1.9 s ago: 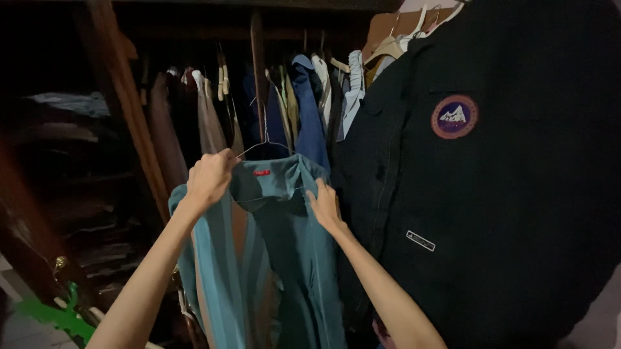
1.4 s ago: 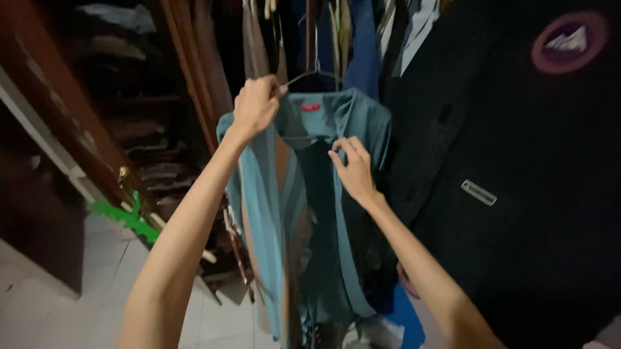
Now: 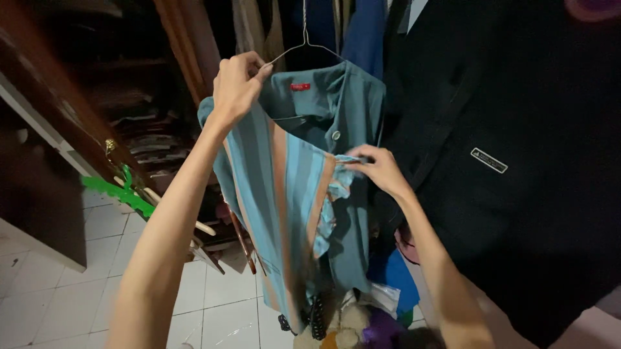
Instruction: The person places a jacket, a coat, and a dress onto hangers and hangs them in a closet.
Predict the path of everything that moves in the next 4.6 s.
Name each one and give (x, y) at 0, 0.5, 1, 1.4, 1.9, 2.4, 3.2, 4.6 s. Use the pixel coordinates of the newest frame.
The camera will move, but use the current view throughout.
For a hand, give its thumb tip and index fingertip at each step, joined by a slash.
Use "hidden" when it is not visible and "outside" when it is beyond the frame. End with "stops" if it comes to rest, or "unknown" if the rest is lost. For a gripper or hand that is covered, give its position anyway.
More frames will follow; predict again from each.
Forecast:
teal striped blouse: (296, 184) (302, 189) (303, 195) (301, 199) (300, 213) (299, 212) (306, 211) (306, 222)
thin wire hanger: (307, 44) (316, 46) (318, 51) (310, 65) (313, 97) (310, 100) (319, 102) (319, 110)
left hand: (270, 65)/(264, 69) (278, 67)/(273, 72) (282, 73)/(277, 76) (273, 92)/(287, 73) (302, 115)/(297, 117) (308, 138)/(295, 119) (306, 135)/(303, 120) (315, 134)/(307, 140)
right hand: (347, 164)/(346, 159) (330, 141)/(337, 134) (327, 136)/(332, 132) (328, 141)/(327, 130) (309, 124)/(307, 116) (318, 124)/(313, 120) (320, 123)/(314, 124) (319, 148)/(325, 136)

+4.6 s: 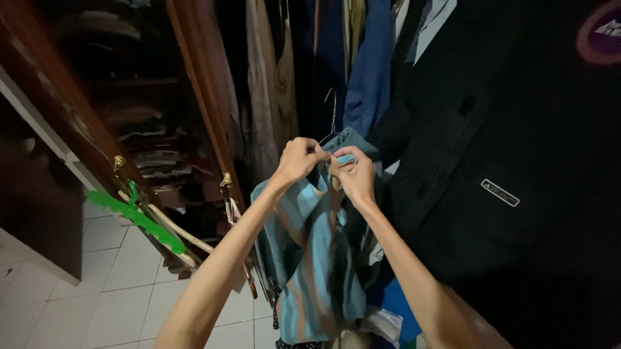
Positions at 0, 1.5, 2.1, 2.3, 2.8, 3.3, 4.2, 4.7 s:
teal striped blouse: (315, 242) (342, 109) (308, 83) (302, 72) (305, 74) (309, 70) (301, 73) (279, 82)
thin wire hanger: (333, 132) outside outside outside hidden hidden hidden hidden
left hand: (327, 155)/(319, 160) outside outside outside outside outside outside (287, 16)/outside
right hand: (330, 169)/(337, 157) (367, 43)/(375, 20) outside outside outside outside outside outside

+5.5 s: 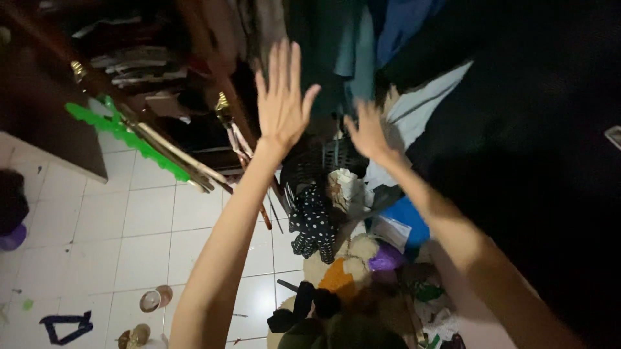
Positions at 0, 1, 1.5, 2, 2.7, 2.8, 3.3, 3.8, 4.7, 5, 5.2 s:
black polka-dot dress: (313, 223) (312, 207) (323, 162) (322, 189) (291, 210) (289, 215) (286, 213) (302, 219) (325, 231) (329, 229) (337, 215)
left hand: (318, 84)/(292, 44) (302, 146)/(286, 116) (289, 83)/(307, 93) (327, 82)/(328, 72) (309, 97)/(307, 87) (309, 103)/(311, 94) (285, 104)/(290, 97) (260, 135)/(262, 110) (293, 177)/(285, 139) (284, 185)/(281, 156) (278, 180)/(268, 171)
right hand: (346, 122)/(355, 102) (320, 181)/(321, 179) (369, 96)/(354, 95) (370, 80)/(344, 77) (342, 130)/(345, 97) (345, 137)/(350, 99) (379, 130)/(383, 121) (420, 119)/(420, 96) (512, 52)/(516, 27) (496, 58)/(497, 33) unknown

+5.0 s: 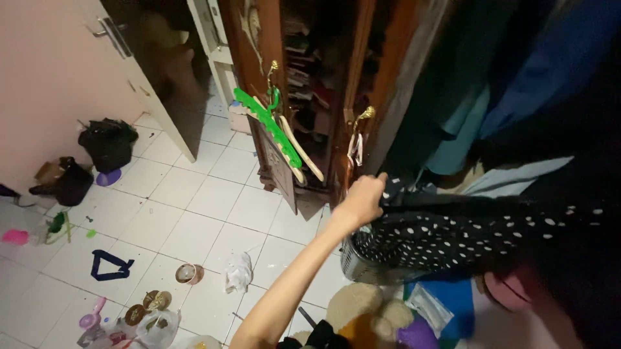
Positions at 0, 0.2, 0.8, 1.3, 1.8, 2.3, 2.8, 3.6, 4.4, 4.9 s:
black polka-dot dress: (451, 233) (454, 228) (443, 222) (455, 220) (446, 213) (443, 226) (441, 221) (444, 226) (435, 205) (436, 213)
black plastic hanger: hidden hidden hidden hidden (290, 171) (290, 171) (285, 151) (276, 136) (285, 181) (307, 195)
left hand: (378, 204)/(383, 181) (374, 199)/(369, 188) (376, 168)/(374, 169) (449, 167)/(441, 162) (314, 153)/(283, 146) (297, 162)/(268, 154) (307, 176)/(292, 174) (313, 150)/(304, 156) (311, 168)/(302, 166) (321, 179)/(311, 178)

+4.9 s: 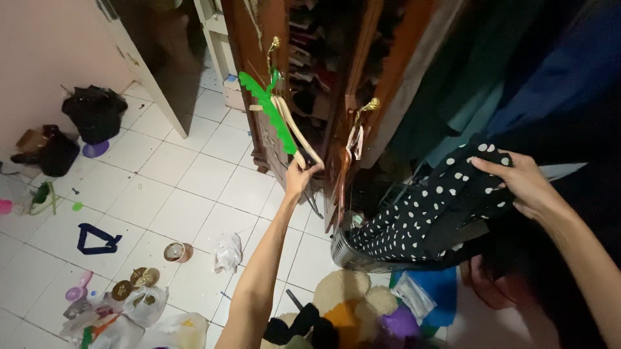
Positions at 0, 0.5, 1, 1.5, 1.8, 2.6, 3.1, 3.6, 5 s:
black polka-dot dress: (437, 208) (435, 212) (459, 217) (495, 232) (469, 241) (548, 247) (537, 232) (546, 234) (502, 223)
black plastic hanger: (309, 184) (320, 212) (493, 229) outside outside outside outside outside outside
left hand: (320, 165)/(309, 163) (310, 181)/(296, 198) (406, 155)/(376, 177) outside outside (542, 176)/(582, 166) (569, 190)/(603, 188) (582, 182)/(600, 179) (416, 159)/(424, 147)
right hand: (476, 163)/(473, 162) (472, 170)/(468, 167) (501, 168)/(494, 165) (573, 171)/(561, 170) (565, 172)/(553, 173) outside outside outside outside

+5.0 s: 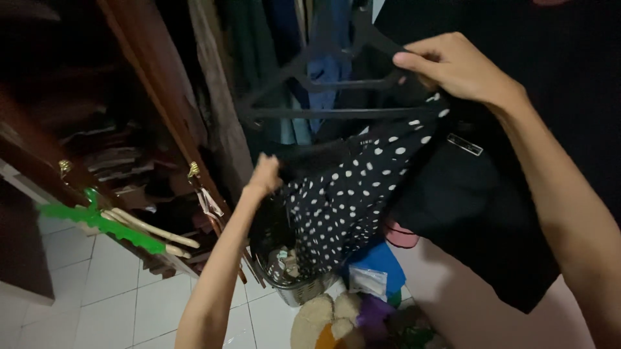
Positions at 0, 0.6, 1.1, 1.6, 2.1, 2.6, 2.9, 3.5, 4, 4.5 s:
black polka-dot dress: (344, 194) (338, 203) (325, 210) (315, 214) (317, 216) (320, 223) (322, 217) (326, 220) (319, 213) (323, 219)
black plastic hanger: (349, 80) (357, 119) (350, 116) (325, 118) (325, 123) (333, 122) (337, 108) (332, 106) (330, 99) (334, 95)
left hand: (277, 179)/(277, 166) (247, 127)/(248, 129) (243, 128)/(250, 110) (247, 104)/(249, 96) (240, 95)/(234, 96) (240, 105)/(231, 96) (232, 96)/(223, 97) (271, 71)/(268, 81) (264, 74)/(256, 89) (254, 62)/(253, 57)
right hand: (399, 60)/(412, 82) (400, 103)/(402, 105) (398, 113)/(401, 124) (366, 119)/(370, 127) (368, 118)/(372, 126) (378, 125)/(379, 135) (388, 114)/(391, 130) (367, 113)/(371, 117) (373, 104)/(374, 116) (374, 98)/(376, 117)

